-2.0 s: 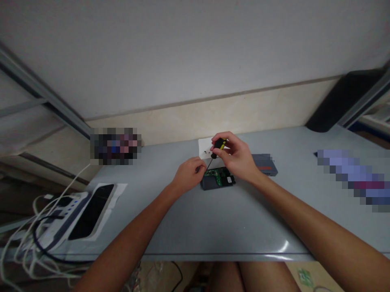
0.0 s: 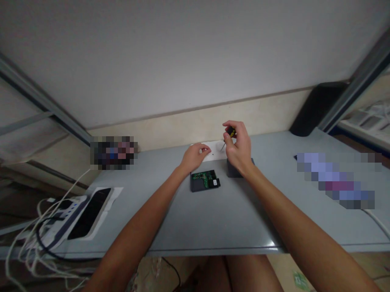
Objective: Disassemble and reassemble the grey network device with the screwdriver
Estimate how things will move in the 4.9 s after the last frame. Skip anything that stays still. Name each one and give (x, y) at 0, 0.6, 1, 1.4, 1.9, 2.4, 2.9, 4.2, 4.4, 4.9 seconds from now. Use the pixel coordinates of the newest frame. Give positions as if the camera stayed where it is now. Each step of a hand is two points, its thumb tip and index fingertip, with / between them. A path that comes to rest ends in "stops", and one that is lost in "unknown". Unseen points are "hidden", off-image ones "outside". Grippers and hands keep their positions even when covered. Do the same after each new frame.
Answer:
black and yellow screwdriver: (229, 135) (235, 130) (235, 131) (230, 139) (238, 159) (223, 158) stops
green circuit board: (208, 179) (208, 179) (207, 174) (205, 173) (219, 201) (218, 197) stops
grey device cover with red lettering: (239, 168) (239, 168) (239, 168) (242, 177) (242, 175) (225, 168) (224, 171) (219, 168) stops
grey device base plate: (203, 182) (203, 182) (203, 176) (200, 174) (198, 173) (201, 173) (199, 171) (200, 171) (200, 171) (192, 166)
left hand: (210, 151)/(211, 151) (219, 170)/(217, 160) (216, 183)/(214, 166) (212, 181)/(212, 164) (232, 214)/(231, 190) (203, 170)/(208, 165) (193, 165)/(199, 167) (197, 168)/(202, 172) (197, 168)/(202, 172) (220, 197)/(222, 192)
right hand: (225, 135)/(223, 127) (230, 131)/(228, 122) (230, 132)/(227, 124) (229, 142)/(219, 137) (233, 171)/(230, 163) (221, 168)/(213, 163) (222, 169)/(213, 162) (215, 164)/(212, 160) stops

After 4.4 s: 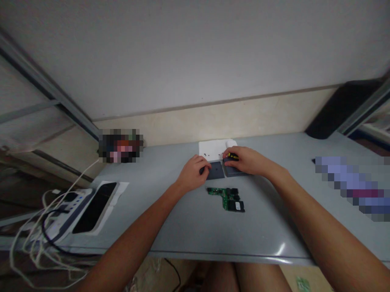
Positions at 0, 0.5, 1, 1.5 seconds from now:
black and yellow screwdriver: (233, 157) (233, 156) (212, 179) (210, 180)
green circuit board: (229, 199) (231, 200) (232, 205) (234, 209)
left hand: (207, 167)/(211, 170) (233, 198)/(234, 193) (218, 198)/(219, 191) (220, 205)/(222, 193)
right hand: (227, 163)/(222, 159) (227, 162)/(223, 160) (198, 182)/(202, 183) (197, 187)/(201, 185)

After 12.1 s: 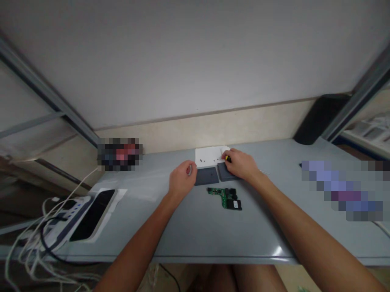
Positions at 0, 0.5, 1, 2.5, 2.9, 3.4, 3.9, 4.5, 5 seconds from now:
black and yellow screwdriver: (229, 159) (231, 158) (234, 157) (236, 169) (229, 202) (229, 198) (228, 185) (221, 180) (224, 174)
green circuit board: (227, 198) (232, 202) (230, 206) (230, 206) (226, 207) (224, 203) (220, 192) (212, 178) (213, 177)
left hand: (194, 165)/(196, 170) (231, 203)/(234, 198) (215, 182)/(219, 184) (197, 172)/(201, 174) (194, 168)/(195, 167) (195, 169)/(195, 175) (195, 169)/(194, 174) (199, 170)/(199, 175) (198, 173)/(201, 174)
right hand: (227, 160)/(224, 159) (230, 158)/(227, 158) (233, 158)/(230, 157) (236, 178)/(226, 172) (237, 227)/(217, 201) (235, 224)/(215, 196) (227, 207)/(213, 188) (218, 188)/(213, 180) (218, 184)/(213, 177)

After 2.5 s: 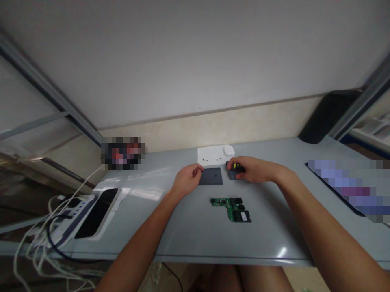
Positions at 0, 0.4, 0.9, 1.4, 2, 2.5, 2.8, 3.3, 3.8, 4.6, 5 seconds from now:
black and yellow screwdriver: (239, 168) (232, 202) (233, 198) (231, 185) (224, 179) (227, 174) (227, 172) (227, 174) (225, 176) (226, 175) (246, 149)
green circuit board: (233, 208) (229, 207) (227, 203) (223, 192) (215, 177) stops
left hand: (199, 171)/(204, 173) (197, 167)/(197, 166) (197, 168)/(197, 174) (197, 168)/(197, 174) (201, 169)/(202, 174) stops
right hand: (239, 177)/(229, 171) (240, 227)/(220, 201) (239, 224)/(218, 195) (230, 206)/(216, 187) (220, 188)/(215, 179) (221, 184)/(216, 177) (220, 182)/(216, 175) (222, 183)/(216, 175) (221, 183)/(213, 172) (221, 183)/(214, 174) (232, 146)/(227, 147)

